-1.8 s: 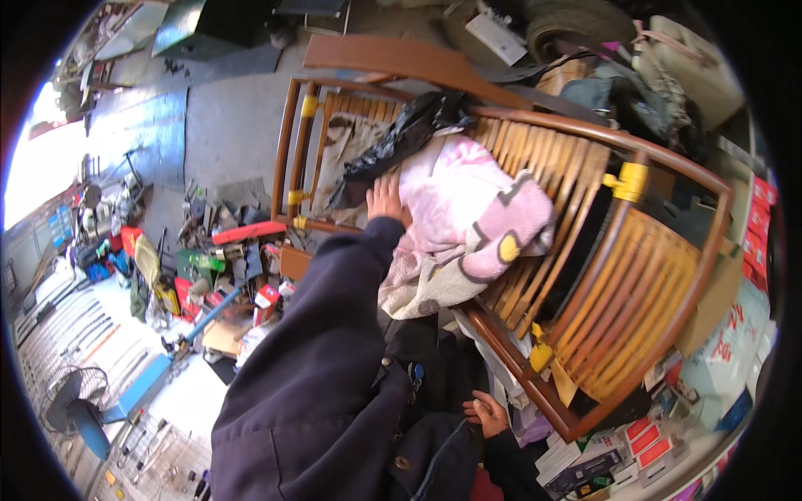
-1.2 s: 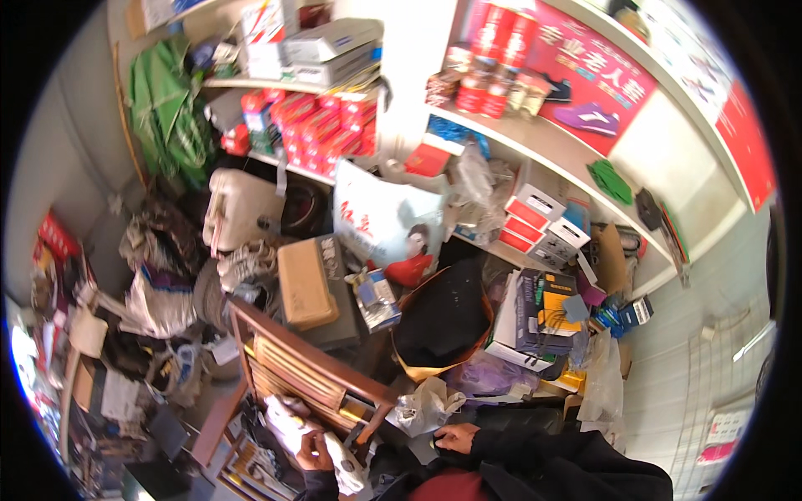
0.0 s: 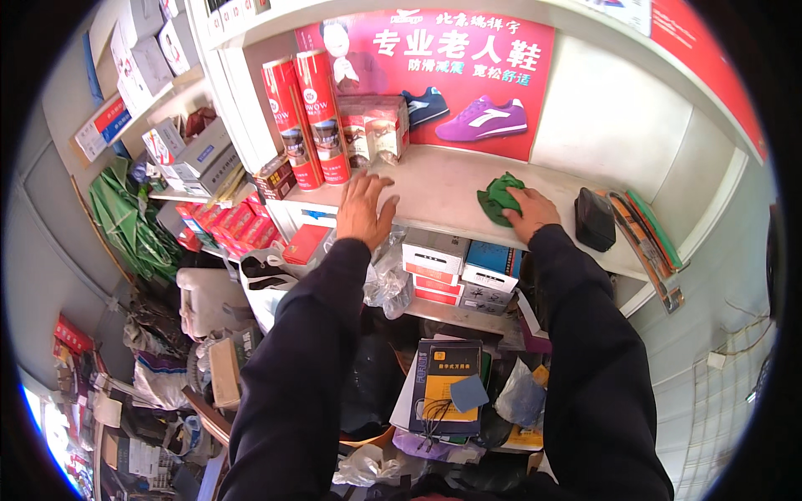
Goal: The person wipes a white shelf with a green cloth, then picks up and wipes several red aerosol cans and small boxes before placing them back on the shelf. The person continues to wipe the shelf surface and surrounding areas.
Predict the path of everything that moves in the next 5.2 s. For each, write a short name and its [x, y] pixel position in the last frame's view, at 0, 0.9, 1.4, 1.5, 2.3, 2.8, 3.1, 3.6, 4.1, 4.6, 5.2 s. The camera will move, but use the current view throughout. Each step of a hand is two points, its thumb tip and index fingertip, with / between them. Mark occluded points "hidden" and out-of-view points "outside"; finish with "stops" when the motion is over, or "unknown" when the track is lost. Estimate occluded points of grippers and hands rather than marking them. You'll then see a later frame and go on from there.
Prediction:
green cloth: [500, 198] [499, 174] [492, 208] [492, 208] [487, 210] [492, 204] [375, 259] [243, 410] [218, 441] [163, 386] [267, 430]
red aerosol can: [291, 125] [291, 125] [291, 125] [291, 125] [298, 125] [247, 233] [284, 369] [278, 455] [229, 460] [237, 457] [227, 410]
left hand: [395, 198]/[389, 181] [397, 188]/[389, 165] [396, 189]/[387, 166] [388, 182]/[375, 159] [306, 115]/[281, 104] [268, 252]/[222, 225] [299, 394]/[253, 360] [298, 470]/[254, 431] [201, 461]/[198, 413] [194, 451]/[196, 398] [186, 419]/[204, 378]
right hand: [509, 212]/[513, 188] [512, 181]/[509, 166] [506, 222]/[508, 202] [508, 222]/[509, 202] [502, 223]/[504, 204] [509, 212]/[508, 194] [430, 264]/[416, 228] [254, 408]/[257, 382] [233, 464]/[236, 442] [172, 401]/[182, 379] [268, 455]/[273, 404]

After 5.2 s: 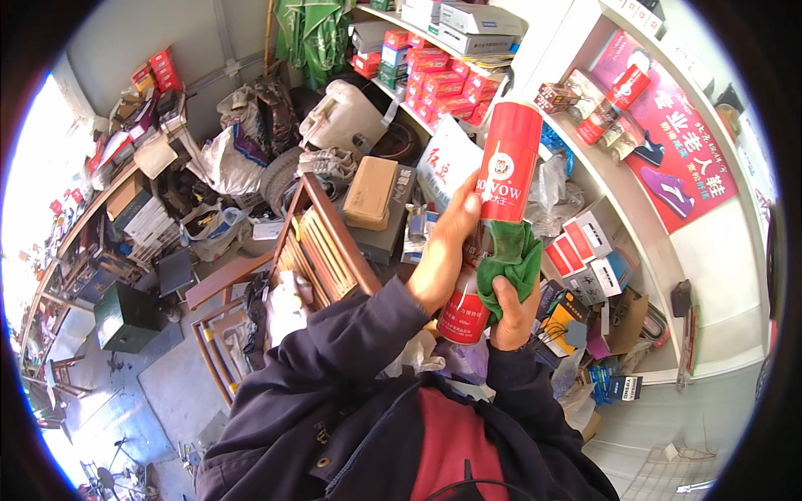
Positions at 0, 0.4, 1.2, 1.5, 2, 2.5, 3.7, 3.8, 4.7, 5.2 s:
green cloth: [510, 259] [509, 256] [581, 177] [573, 190] [581, 188] [547, 210] [569, 215] [586, 201] [491, 266] [516, 201]
red aerosol can: [494, 219] [494, 222] [523, 240] [518, 241] [522, 238] [505, 248] [515, 253] [520, 253] [500, 192] [498, 196]
left hand: [475, 199]/[485, 179] [502, 288]/[488, 223] [509, 316]/[487, 233] [500, 305]/[489, 227] [500, 304]/[493, 224] [497, 325]/[482, 243] [500, 324]/[487, 252] [503, 328]/[490, 256] [461, 203]/[494, 203] [482, 205]/[500, 201]
right hand: [500, 282]/[517, 243] [512, 283]/[533, 254] [575, 198]/[598, 178] [563, 206]/[602, 186] [560, 204]/[583, 186] [523, 247]/[552, 215] [543, 238]/[583, 210] [562, 222]/[598, 195] [477, 295]/[512, 249] [513, 224]/[521, 201]

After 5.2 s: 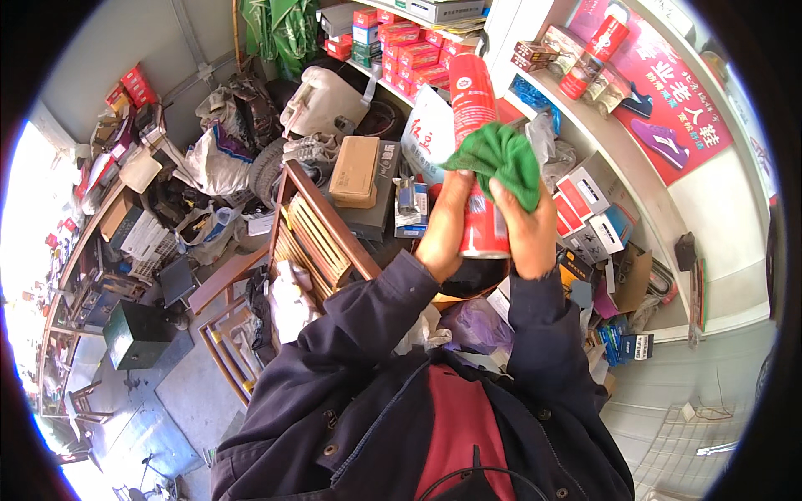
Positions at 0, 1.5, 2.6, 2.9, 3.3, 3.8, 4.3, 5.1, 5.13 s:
green cloth: [499, 159] [524, 222] [585, 180] [527, 248] [513, 311] [596, 354] [605, 365] [590, 369] [591, 370]
red aerosol can: [480, 157] [544, 157] [555, 255] [524, 190] [577, 141] [690, 169] [695, 184] [693, 190] [693, 190]
left hand: [464, 167]/[483, 161] [524, 232]/[492, 161] [537, 273]/[529, 213] [511, 212]/[485, 158] [585, 188]/[558, 134] [681, 199]/[680, 161] [687, 207]/[684, 171] [639, 136]/[637, 111] [629, 120]/[623, 95]
right hand: [498, 183]/[504, 159] [530, 243]/[540, 206] [590, 184]/[579, 176] [519, 258]/[523, 234] [521, 314]/[509, 299] [600, 362]/[594, 345] [610, 371]/[604, 357] [599, 373]/[592, 357] [599, 373]/[592, 357]

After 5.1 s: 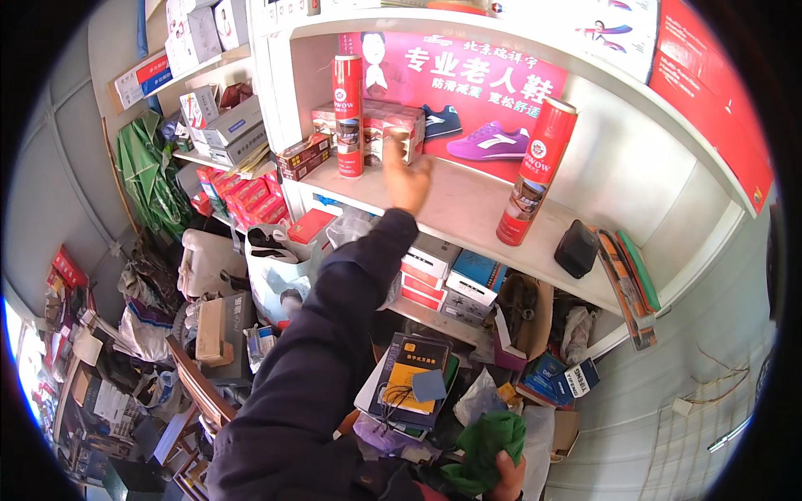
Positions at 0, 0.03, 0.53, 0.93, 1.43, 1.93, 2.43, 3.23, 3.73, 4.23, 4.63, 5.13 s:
green cloth: [486, 451] [489, 451] [498, 454] [488, 454] [436, 400] [238, 405] [292, 384] [252, 364] [240, 415] [236, 424] [264, 410] [255, 403]
red aerosol can: [348, 116] [348, 116] [349, 108] [345, 115] [278, 278] [256, 404] [256, 420] [246, 418] [220, 409] [200, 399] [203, 398] [188, 382]
left hand: [443, 164]/[423, 140] [422, 156]/[398, 134] [372, 133]/[332, 117] [365, 138]/[339, 131] [312, 309]/[287, 272] [291, 419]/[266, 385] [279, 435]/[258, 402] [280, 465]/[276, 408] [251, 449]/[252, 383] [219, 438]/[245, 383] [242, 444]/[239, 371] [234, 427]/[224, 364]
right hand: [495, 454]/[489, 434] [496, 454]/[491, 434] [506, 444]/[506, 428] [501, 443]/[503, 427] [444, 421]/[455, 383] [239, 416]/[237, 380] [287, 379]/[300, 354] [241, 381]/[260, 346] [232, 432]/[245, 392] [224, 427]/[234, 401] [253, 412]/[258, 386] [236, 424]/[262, 380]

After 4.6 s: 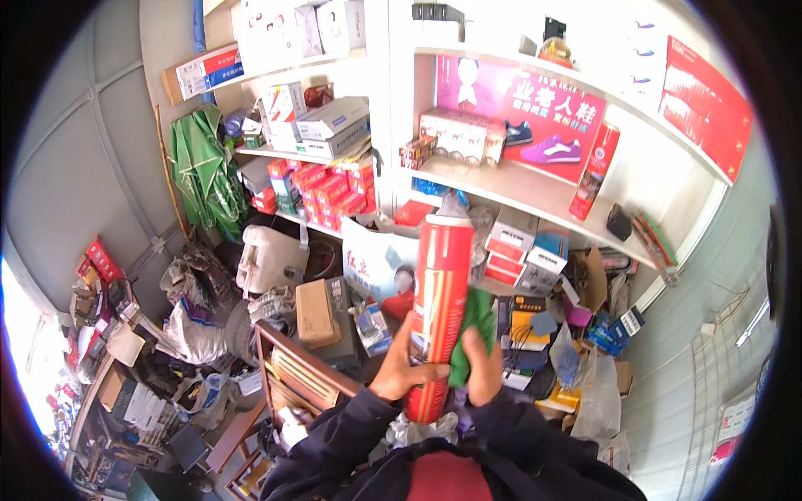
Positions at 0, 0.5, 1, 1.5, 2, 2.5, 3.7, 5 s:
green cloth: [475, 328] [468, 322] [463, 326] [436, 332] [408, 337] [376, 336] [358, 368] [329, 428]
red aerosol can: [436, 318] [425, 303] [420, 310] [472, 313] [445, 337] [443, 343] [442, 367] [446, 362]
left hand: [449, 372]/[434, 307] [449, 351]/[425, 299] [436, 344]/[412, 304] [453, 370]/[434, 305] [424, 354]/[436, 334] [373, 336]/[372, 318] [341, 333]/[339, 306] [312, 397]/[313, 404]
right hand: [474, 327]/[457, 314] [462, 340]/[461, 308] [451, 332]/[472, 308] [446, 356]/[449, 323] [445, 360]/[440, 329] [424, 369]/[438, 340] [429, 417]/[430, 372] [435, 406]/[430, 370]

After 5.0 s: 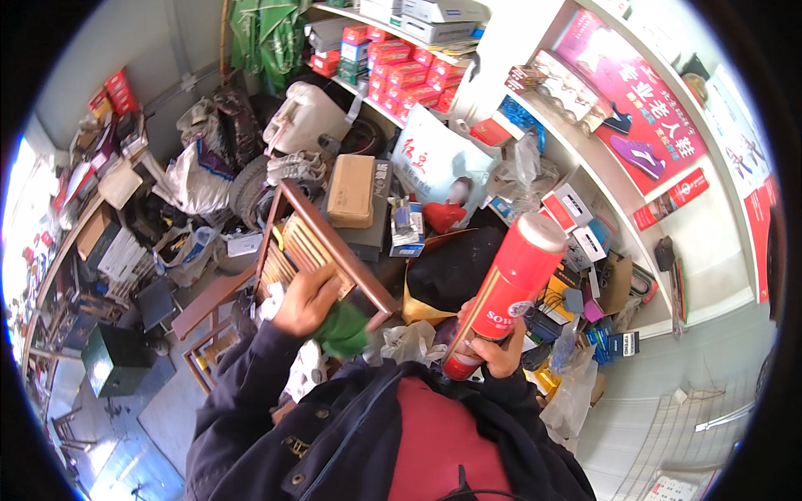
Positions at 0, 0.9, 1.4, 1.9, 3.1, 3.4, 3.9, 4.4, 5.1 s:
green cloth: [341, 328] [281, 247] [571, 252] [520, 287] [548, 287] [567, 311] [586, 283] [603, 255] [629, 270]
red aerosol can: [503, 298] [476, 255] [570, 274] [543, 272] [564, 278] [581, 294] [564, 294] [570, 285] [620, 281]
left hand: [334, 285]/[330, 294] [241, 226]/[268, 218] [570, 260]/[561, 243] [525, 296]/[516, 271] [552, 298]/[546, 271] [559, 330]/[565, 302] [579, 308]/[585, 282] [598, 272]/[598, 251] [625, 284]/[627, 267]
right hand: [475, 343]/[480, 300] [472, 283]/[468, 251] [571, 290]/[566, 264] [562, 289]/[543, 266] [576, 301]/[559, 275] [598, 313]/[579, 283] [587, 313]/[574, 285] [587, 307]/[574, 282] [632, 296]/[624, 276]

